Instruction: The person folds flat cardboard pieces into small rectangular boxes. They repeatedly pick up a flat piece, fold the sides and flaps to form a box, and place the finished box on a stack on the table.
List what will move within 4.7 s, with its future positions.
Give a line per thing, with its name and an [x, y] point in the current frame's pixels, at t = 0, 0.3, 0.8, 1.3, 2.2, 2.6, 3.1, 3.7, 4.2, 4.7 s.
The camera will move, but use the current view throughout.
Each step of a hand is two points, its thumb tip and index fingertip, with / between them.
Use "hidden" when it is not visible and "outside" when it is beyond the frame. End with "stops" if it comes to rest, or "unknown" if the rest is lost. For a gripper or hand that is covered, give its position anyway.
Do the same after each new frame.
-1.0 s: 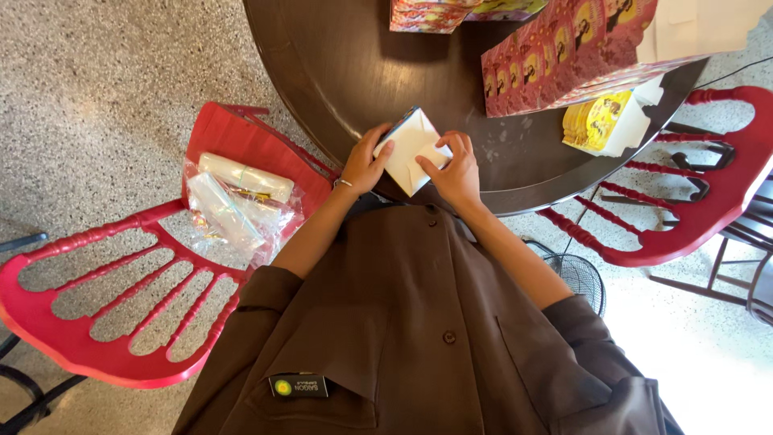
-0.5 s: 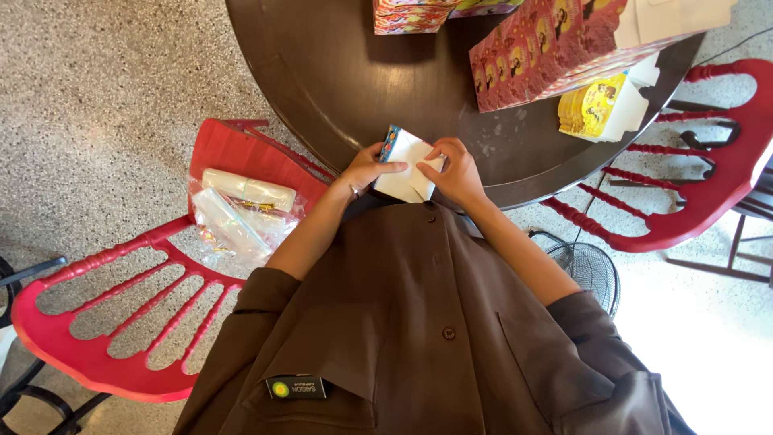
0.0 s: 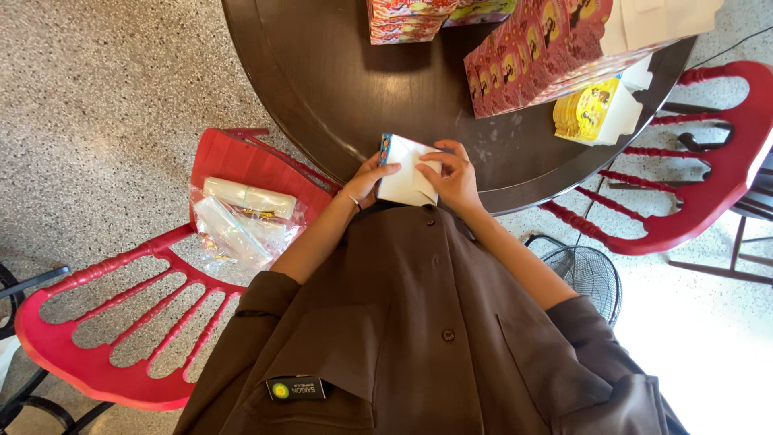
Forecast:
folded cardboard box: [408, 170] [414, 167] [414, 169] [414, 180] [413, 160] [415, 155] [401, 151] [421, 125] [418, 82] [418, 82]
left hand: [396, 163]/[402, 150] [398, 161]/[403, 145] [396, 159]/[401, 143] [396, 166]/[384, 139] [393, 145]/[387, 119] [389, 142]/[379, 108] [370, 138]/[366, 108] [352, 138]/[333, 120] [388, 124]/[370, 130] [392, 167]/[391, 164]
right hand: [420, 165]/[425, 157] [427, 155]/[444, 131] [436, 157]/[449, 128] [437, 172]/[452, 140] [442, 146]/[456, 108] [439, 135]/[450, 92] [432, 156]/[448, 110] [427, 157]/[423, 144] [470, 164]/[477, 152] [537, 125]/[588, 100]

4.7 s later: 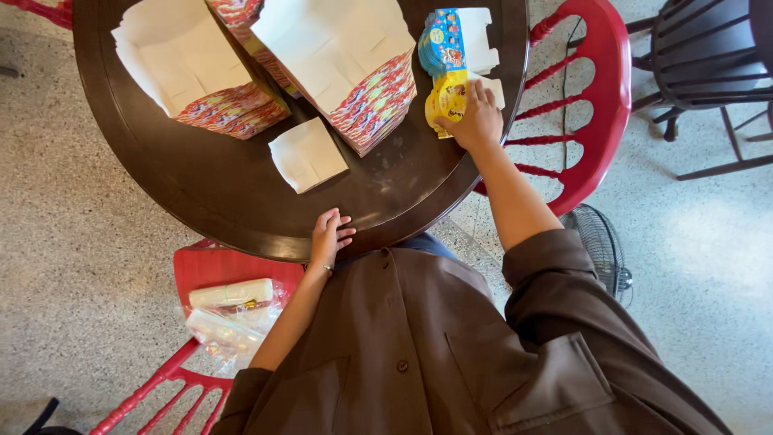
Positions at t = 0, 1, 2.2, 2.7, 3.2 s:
pink printed cardboard box blank: hidden [485, 130] [332, 235] [353, 251] [349, 236]
left hand: [334, 212]/[337, 208] [380, 208]/[381, 184] [306, 249]/[302, 209] [329, 258]/[338, 243] [321, 233]/[310, 213]
right hand: [438, 121]/[474, 78] [554, 151]/[534, 141] [347, 218]/[320, 200] [389, 237]/[385, 230] [369, 218]/[372, 207]

